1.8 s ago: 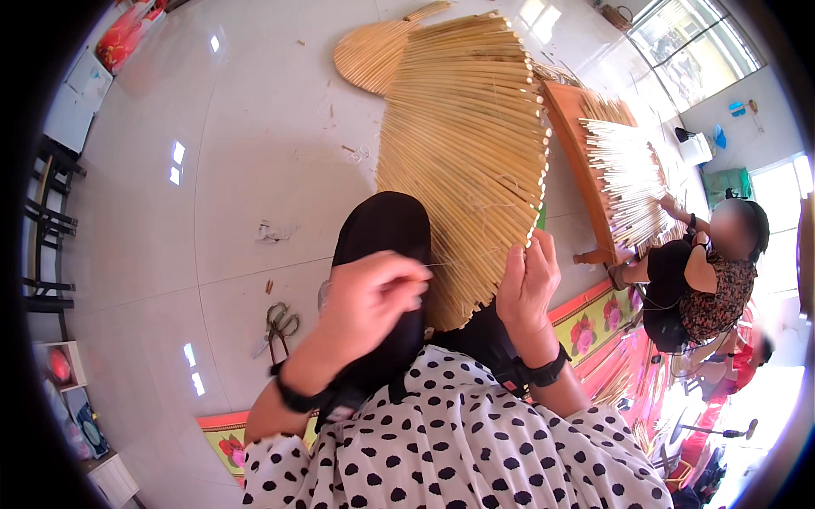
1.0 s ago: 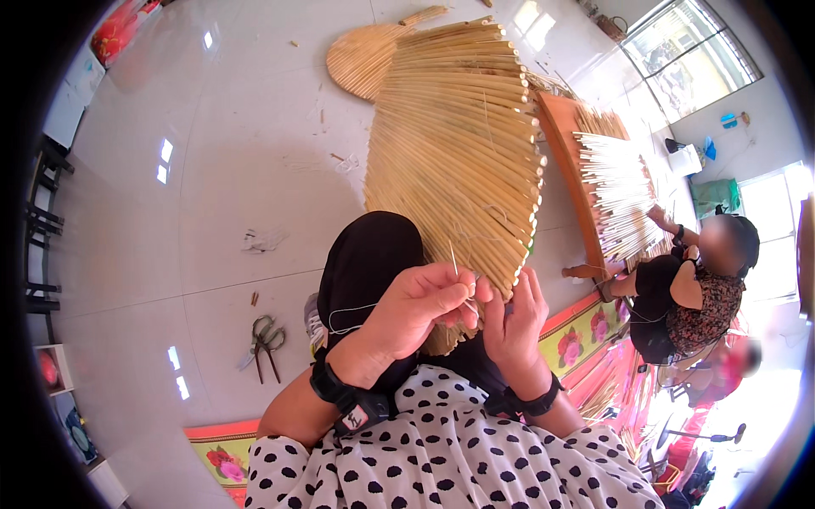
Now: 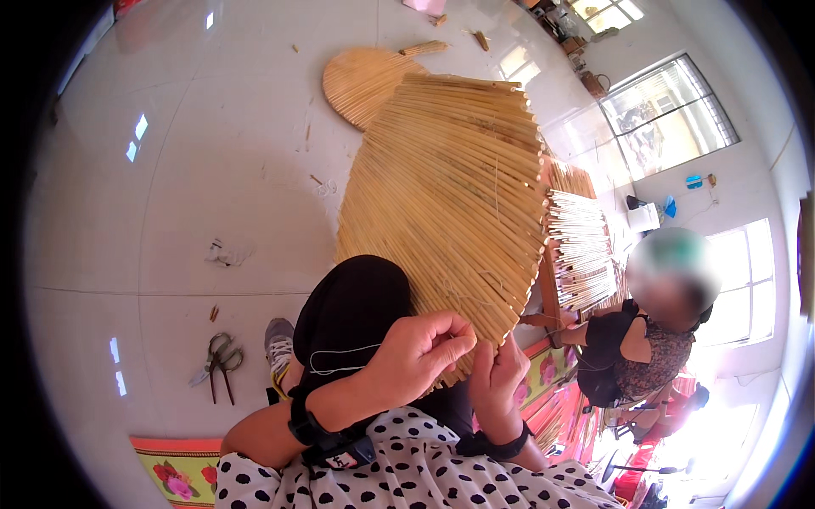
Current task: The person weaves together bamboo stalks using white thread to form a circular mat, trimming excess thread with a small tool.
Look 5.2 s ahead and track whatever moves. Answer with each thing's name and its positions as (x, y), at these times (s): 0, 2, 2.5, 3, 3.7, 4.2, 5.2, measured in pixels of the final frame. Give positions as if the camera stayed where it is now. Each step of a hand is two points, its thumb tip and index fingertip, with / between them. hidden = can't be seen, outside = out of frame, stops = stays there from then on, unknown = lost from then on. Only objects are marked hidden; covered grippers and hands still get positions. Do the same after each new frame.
layered bamboo stalk mat: (443, 210) (451, 240) stops
needle with white thread: (458, 335) hidden (382, 291) (376, 300) (388, 305) (389, 304) hidden
right hand: (481, 341)/(485, 325) (458, 358)/(483, 324) (465, 353)/(487, 333) stops

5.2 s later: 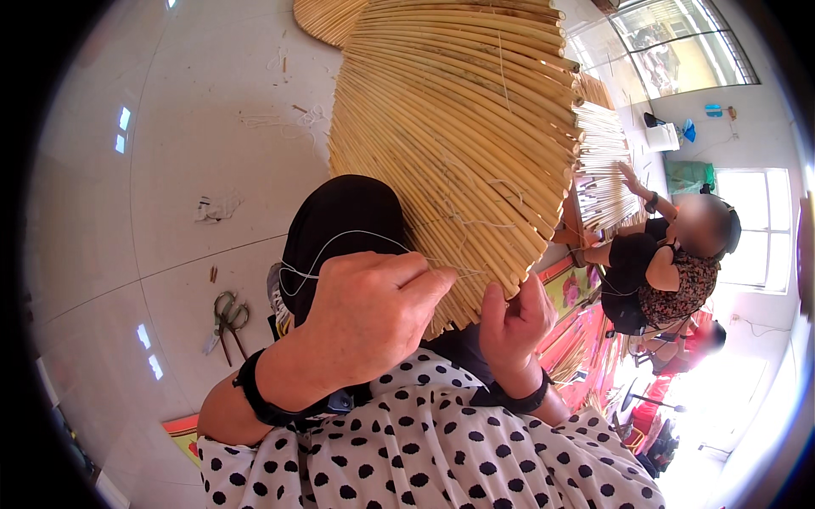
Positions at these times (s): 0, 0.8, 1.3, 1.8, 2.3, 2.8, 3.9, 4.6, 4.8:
layered bamboo stalk mat: (452, 140) (424, 124) (423, 114) (419, 107) (419, 109) (431, 112) (445, 118) (420, 107) (421, 105)
needle with white thread: hidden (424, 260) (380, 278) hidden hidden hidden hidden hidden hidden
right hand: (485, 284)/(507, 269) (440, 309)/(471, 246) (422, 333)/(446, 268) (424, 334)/(448, 267) (422, 335)/(449, 266) (437, 327)/(454, 283) (450, 314)/(459, 274) (423, 327)/(450, 269) (422, 326)/(451, 269)

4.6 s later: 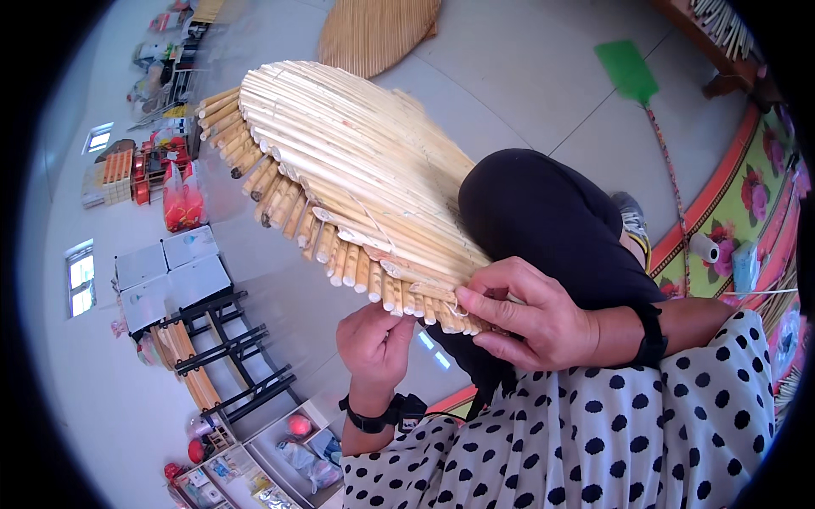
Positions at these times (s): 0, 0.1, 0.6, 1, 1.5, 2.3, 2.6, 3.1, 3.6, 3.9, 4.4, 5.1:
layered bamboo stalk mat: (350, 188) (351, 185) (354, 185) (352, 185) (352, 185) (343, 219) (390, 145) (434, 45) (490, 96) (496, 112) (508, 132) (489, 127)
needle with white thread: hidden hidden hidden hidden hidden (387, 320) (387, 320) (424, 114) (491, 309) stops
left hand: (411, 309)/(408, 309) (411, 305)/(407, 307) (422, 306)/(420, 302) (417, 311)/(412, 308) (431, 307)/(397, 295) (311, 263)/(312, 239) (308, 203)/(289, 199) (381, 124)/(359, 131) (565, 274)/(515, 211) (595, 322)/(556, 260) (380, 280)/(368, 270) (468, 320)/(460, 324)
right hand: (483, 335)/(459, 292) (483, 335)/(458, 293) (485, 336)/(460, 290) (483, 335)/(457, 288) (484, 332)/(457, 288) (476, 281)/(436, 250) (492, 222)/(454, 174) (453, 120)/(435, 96) (537, 151)/(559, 138) (563, 209)/(597, 209) (584, 233)/(604, 218) (590, 228)/(606, 202)

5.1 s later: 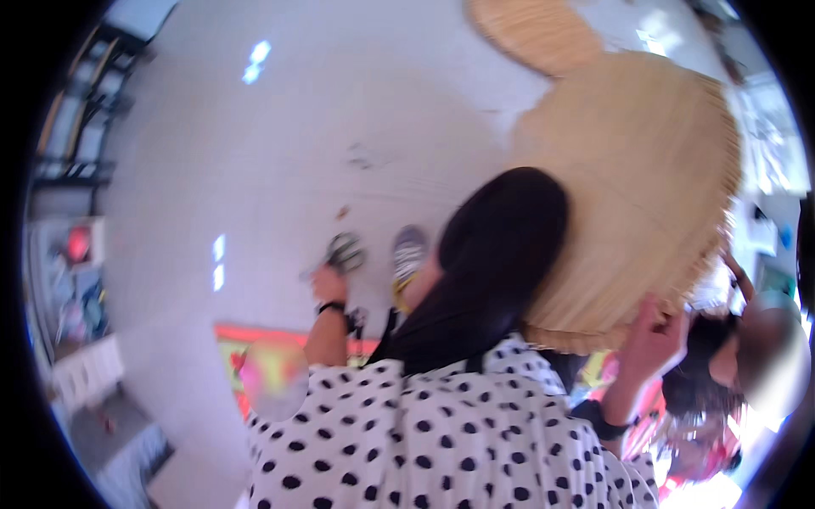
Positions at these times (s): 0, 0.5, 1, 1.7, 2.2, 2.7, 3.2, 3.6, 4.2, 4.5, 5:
layered bamboo stalk mat: (627, 197) (635, 200) (632, 198) (634, 199) (637, 199) (631, 200) (656, 203) (656, 203) (656, 203) (656, 203) (635, 195)
needle with white thread: (662, 297) (662, 297) (662, 297) (642, 299) (642, 298) (658, 296) (676, 337) (661, 361) (692, 366) (722, 373) (460, 243)
small dark metal pliers: (339, 258) (374, 200) (592, 293) (603, 292) (602, 292) (545, 277) (562, 310) (341, 224) (343, 257) stops
left hand: (339, 271)/(327, 268) (362, 203)/(375, 196) (560, 312)/(556, 309) (578, 315)/(586, 303) (578, 312)/(581, 303) (559, 297)/(547, 300) (531, 325)/(522, 317) (340, 238)/(333, 239) (556, 367)/(584, 342) (597, 370)/(611, 363) (147, 195)/(155, 182)
right hand: (652, 294)/(665, 290) (628, 295)/(640, 319) (623, 291)/(635, 316) (614, 309)/(634, 303) (624, 301)/(627, 314) (642, 293)/(640, 309) (602, 324)/(614, 314) (562, 361)/(562, 351) (575, 361)/(581, 351) (623, 335)/(641, 329) (628, 294)/(644, 294)

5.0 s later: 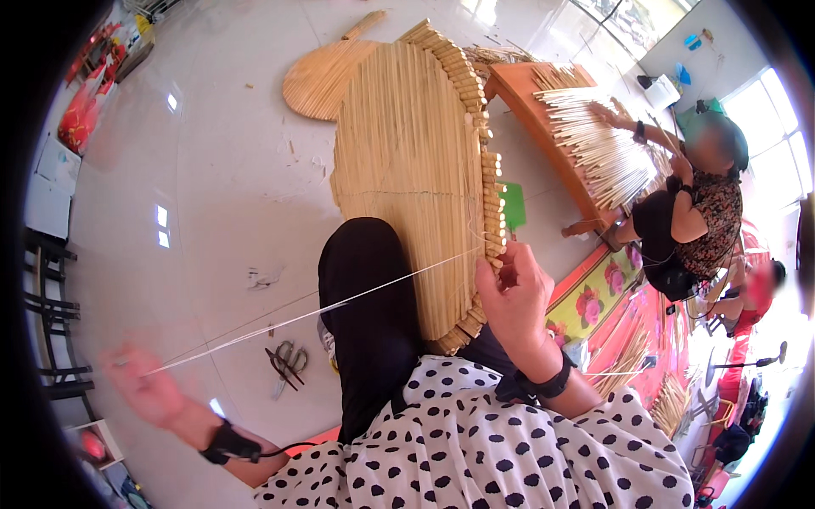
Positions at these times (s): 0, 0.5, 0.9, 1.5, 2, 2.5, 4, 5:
needle with white thread: (312, 313) (430, 268) (416, 251) (418, 261) (351, 238) (436, 261) (447, 260) (448, 260)
left hand: (116, 367)/(116, 358) (422, 289)/(420, 271) (383, 256)/(389, 256) (421, 282)/(422, 279) (304, 237)/(310, 236) (422, 291)/(433, 273) (417, 285)/(433, 265) (417, 285)/(433, 267)
right hand: (480, 263)/(498, 252) (463, 275)/(485, 253) (469, 275)/(490, 251) (472, 268)/(495, 265) (480, 279)/(503, 274) (479, 282)/(495, 273) (475, 286)/(493, 268) (475, 285)/(490, 263)

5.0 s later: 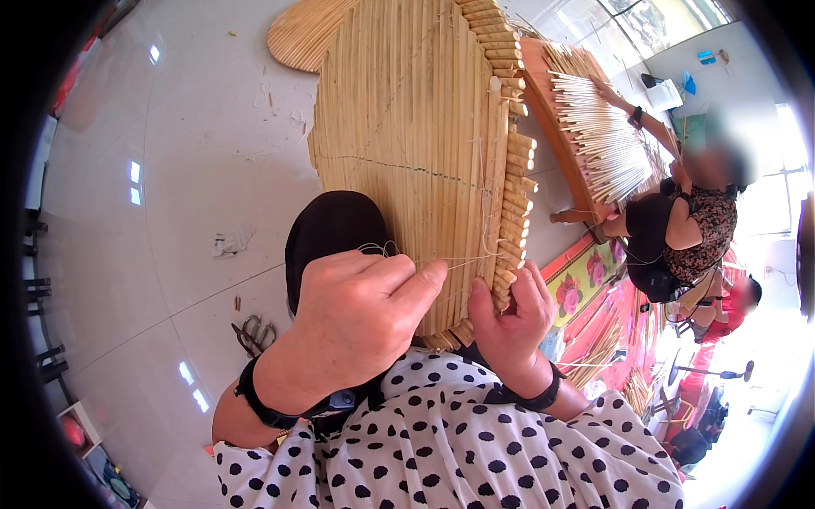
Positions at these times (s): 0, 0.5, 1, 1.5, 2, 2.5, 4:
layered bamboo stalk mat: (420, 155) (408, 143) (350, 144) (348, 133) (351, 132) (362, 132) (362, 132)
needle with white thread: (461, 265) (427, 266) (319, 287) hidden hidden hidden hidden
left hand: (414, 287)/(437, 269) (376, 288)/(399, 272) (306, 307)/(323, 293) (300, 309)/(315, 294) (310, 302)/(326, 287) (323, 299)/(329, 291) (332, 300)/(330, 298)
right hand: (477, 284)/(498, 262) (441, 297)/(463, 249) (394, 362)/(399, 267) (399, 361)/(399, 263) (396, 357)/(402, 260) (404, 347)/(416, 256) (402, 369)/(414, 251)

